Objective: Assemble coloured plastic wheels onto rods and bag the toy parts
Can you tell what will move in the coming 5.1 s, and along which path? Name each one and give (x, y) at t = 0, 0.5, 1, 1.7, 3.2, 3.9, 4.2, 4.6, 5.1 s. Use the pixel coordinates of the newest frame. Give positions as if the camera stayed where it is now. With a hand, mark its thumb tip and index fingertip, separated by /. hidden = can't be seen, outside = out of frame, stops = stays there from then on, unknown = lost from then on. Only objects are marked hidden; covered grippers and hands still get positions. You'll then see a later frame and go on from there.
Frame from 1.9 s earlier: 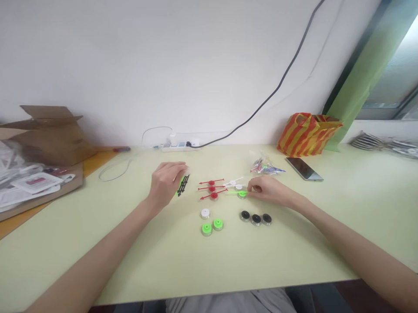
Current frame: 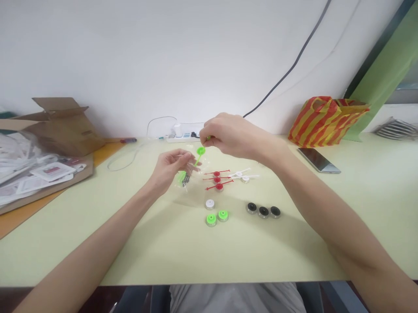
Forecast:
clear plastic zip bag: (196, 170) (199, 178) (195, 179) (199, 179) (194, 149) (206, 169) (206, 167) (207, 166) (210, 172)
green plastic rod with hub: (201, 150) (204, 156) (199, 165) (197, 187) (195, 160) (198, 173) (200, 176) (200, 176) (202, 178)
white plastic rod with hub: (238, 175) (238, 175) (238, 175) (238, 175) (239, 173) (219, 120) (217, 131) (220, 137) (207, 155)
left hand: (193, 155)/(194, 160) (190, 151)/(201, 153) (189, 151)/(202, 153) (188, 150)/(201, 150) (196, 156)/(202, 154) (200, 163)/(209, 164) (203, 168)/(209, 168) (201, 169)/(208, 159) (203, 169)/(209, 158)
right hand: (213, 142)/(214, 151) (210, 147)/(213, 154) (205, 153)/(204, 152) (203, 154)/(207, 157) (259, 183)/(260, 177) (228, 115)/(237, 123) (223, 128)/(231, 134) (227, 133)/(235, 138) (217, 148)/(217, 153)

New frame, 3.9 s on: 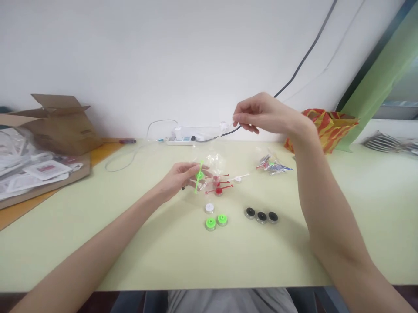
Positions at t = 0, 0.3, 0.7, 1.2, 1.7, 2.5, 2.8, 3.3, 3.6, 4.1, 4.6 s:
clear plastic zip bag: (208, 172) (208, 170) (208, 170) (212, 175) (214, 182) (206, 178) (208, 171) (199, 149) (192, 147) (194, 151) (207, 169)
green plastic rod with hub: (199, 176) (202, 179) (201, 179) (204, 182) (204, 191) (198, 188) (204, 179) (195, 164) (193, 160) (195, 162) (203, 174)
white plastic rod with hub: (223, 126) (221, 137) (223, 142) (210, 159) (207, 158) (208, 174) (212, 174) (206, 163) (203, 160) (203, 162) (211, 175)
white plastic rod with hub: (238, 179) (238, 179) (238, 179) (238, 179) (238, 179) (238, 179) (238, 179) (238, 179) (238, 179) (241, 171) (237, 118)
left hand: (202, 167)/(210, 167) (205, 172)/(211, 172) (203, 172)/(209, 162) (205, 173)/(211, 162) (203, 166)/(210, 157) (191, 151)/(203, 148) (185, 147)/(198, 141) (207, 171)/(206, 156) (200, 160)/(203, 155) (199, 160)/(203, 158) (203, 167)/(212, 168)
right hand: (233, 122)/(240, 129) (227, 133)/(234, 139) (230, 139)/(237, 144) (220, 152)/(219, 158) (209, 147)/(213, 149) (204, 159)/(210, 165) (209, 150)/(204, 150) (215, 121)/(209, 118) (249, 171)/(244, 164) (251, 174)/(249, 170) (242, 109)/(245, 116)

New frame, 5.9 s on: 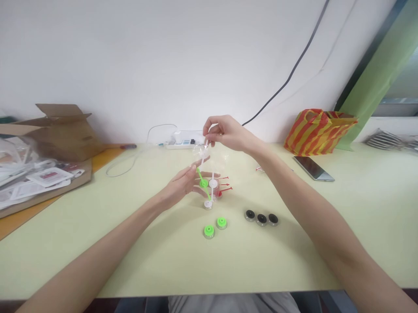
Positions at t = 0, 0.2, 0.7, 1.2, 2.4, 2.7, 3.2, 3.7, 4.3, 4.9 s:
clear plastic zip bag: (210, 176) (209, 177) (206, 179) (192, 159) (199, 173) (205, 173) (206, 176) stops
green plastic rod with hub: (204, 183) (204, 183) (199, 185) (190, 176) (195, 180) (197, 183) (198, 186) stops
white plastic rod with hub: (213, 183) (212, 182) (208, 187) (199, 174) (204, 182) (206, 184) (208, 188) stops
white plastic rod with hub: (204, 152) (203, 160) (206, 179) (195, 173) (200, 180) (203, 181) (204, 185) (205, 185) (206, 184) (208, 181)
red plastic rod with hub: (217, 181) (217, 181) (217, 181) (217, 181) (218, 131) (215, 144) (222, 143) (220, 145) (203, 165) (204, 160)
left hand: (198, 164)/(210, 156) (196, 163)/(208, 153) (194, 161)/(208, 155) (184, 153)/(185, 144) (205, 177)/(206, 164) (206, 179)/(208, 165) (206, 180)/(207, 160) (207, 181)/(208, 160) (208, 183)/(210, 163) (209, 184)/(210, 163)
right hand: (207, 140)/(207, 138) (208, 143)/(208, 140) (204, 165)/(205, 166) (216, 135)/(212, 138) (228, 121)/(230, 125) (225, 136)/(222, 141) (222, 135)/(226, 139) (222, 135)/(224, 141) (211, 153)/(209, 160) (211, 148)/(206, 155)

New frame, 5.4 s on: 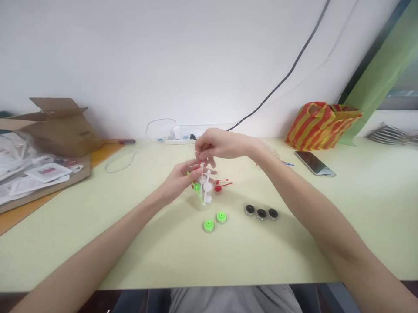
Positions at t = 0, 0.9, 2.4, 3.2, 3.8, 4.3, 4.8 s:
clear plastic zip bag: (204, 178) (187, 157) (205, 182) (202, 183) stops
green plastic rod with hub: (197, 188) (188, 171) (195, 195) (195, 194) (196, 197) stops
white plastic rod with hub: (208, 187) (195, 164) (207, 192) (207, 192) (208, 192) (207, 193) (203, 192)
white plastic rod with hub: (204, 179) (190, 162) (201, 187) (200, 186) (200, 187) stops
red plastic rod with hub: (197, 172) (181, 162) (192, 186) (190, 186) stops
red plastic rod with hub: (217, 183) (216, 182) (216, 136) (201, 154) (205, 165) (208, 167) (207, 175)
left hand: (204, 169)/(211, 165) (188, 153)/(189, 148) (209, 179)/(208, 157) (209, 178)/(208, 158) (204, 168)/(210, 163) (201, 164)/(210, 162) (200, 163)/(210, 162)
right hand: (206, 159)/(206, 164) (226, 187)/(226, 181) (222, 134)/(227, 139) (214, 145)/(210, 154) (213, 157)/(211, 162) (215, 159)/(214, 163) (212, 167)/(211, 167)

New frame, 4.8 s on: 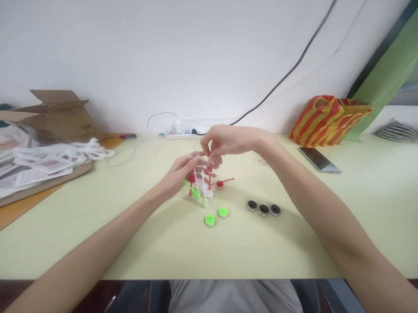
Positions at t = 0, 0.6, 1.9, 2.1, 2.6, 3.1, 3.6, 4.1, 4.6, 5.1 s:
clear plastic zip bag: (202, 179) (203, 168) (194, 156) (200, 163) (205, 168) (205, 170) (204, 172) (200, 172) (204, 151) (199, 150)
green plastic rod with hub: (196, 192) (203, 185) (197, 176) (198, 183) (200, 187) (200, 188) (199, 188) (196, 189) (202, 170) (199, 171)
white plastic rod with hub: (204, 187) (208, 178) (202, 170) (205, 177) (207, 182) (207, 184) (206, 184) (203, 187) (212, 166) (205, 164)
white plastic rod with hub: (199, 183) (205, 176) (198, 167) (202, 173) (204, 179) (204, 180) (202, 182) (199, 184) (208, 163) (201, 161)
red plastic rod with hub: (191, 177) (195, 176) (190, 168) (194, 172) (195, 175) (194, 176) (193, 175) (189, 176) (199, 161) (192, 160)
red plastic rod with hub: (209, 170) (205, 167) (200, 163) (205, 168) (207, 172) (207, 173) (205, 176) (200, 176) (210, 156) (206, 156)
red plastic rod with hub: (219, 183) (219, 183) (229, 126) (219, 116) (213, 121) (212, 146) (206, 163) (203, 165) (211, 149) (211, 154)
left hand: (201, 157)/(212, 156) (207, 169)/(209, 148) (206, 163)/(206, 160) (210, 172)/(210, 168) (212, 175)/(215, 172) (213, 177)/(215, 162) (208, 165)/(210, 155) (201, 158)/(206, 154) (210, 172)/(211, 153) (207, 165)/(205, 157)
right hand: (214, 161)/(212, 161) (201, 148)/(203, 154) (234, 121)/(236, 125) (226, 109)/(227, 116) (220, 113)/(218, 123) (219, 135)/(217, 143) (203, 146)/(208, 146) (209, 148)/(208, 148) (208, 126)/(214, 126) (207, 116)/(210, 100)

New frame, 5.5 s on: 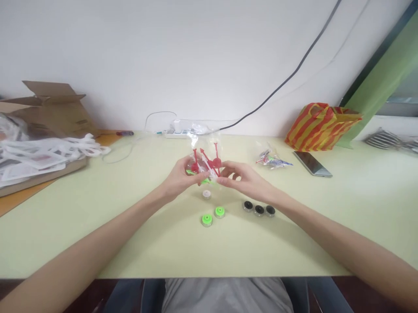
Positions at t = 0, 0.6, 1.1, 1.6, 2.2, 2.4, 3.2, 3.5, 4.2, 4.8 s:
clear plastic zip bag: (206, 156) (220, 174) (224, 184) (220, 179) (223, 190) (221, 190) (245, 162) (282, 148) (272, 150) (272, 150)
green plastic rod with hub: (204, 178) (210, 192) (205, 196) (206, 198) (223, 214) (220, 210) (240, 182) (282, 161) (274, 154) (274, 154)
white plastic rod with hub: (211, 172) (219, 189) (217, 194) (216, 194) (221, 202) (219, 199) (244, 174) hidden hidden hidden
white plastic rod with hub: (208, 170) (216, 184) (215, 190) (213, 190) (218, 199) (217, 196) (242, 172) hidden hidden hidden
red plastic rod with hub: (195, 166) (206, 177) (209, 180) (207, 184) (212, 202) (210, 198) (235, 173) hidden hidden hidden
red plastic rod with hub: (210, 163) (222, 179) (222, 187) (221, 185) (228, 196) (226, 194) (248, 170) hidden hidden hidden
red plastic rod with hub: (217, 163) (228, 183) (226, 193) (225, 192) (237, 199) (235, 197) (255, 172) hidden hidden hidden
left hand: (212, 174)/(208, 166) (219, 185)/(220, 165) (219, 185)/(220, 175) (218, 172)/(214, 177) (214, 164)/(219, 165) (209, 165)/(212, 167) (209, 160)/(203, 151) (202, 155)/(198, 146) (199, 160)/(196, 150) (205, 177)/(210, 183)
right hand: (216, 179)/(213, 172) (233, 166)/(229, 168) (245, 157)/(241, 158) (247, 149)/(238, 151) (232, 159)/(228, 157) (237, 162)/(232, 162) (264, 140)/(263, 148) (296, 128)/(296, 134) (281, 133)/(281, 130) (245, 176)/(240, 176)

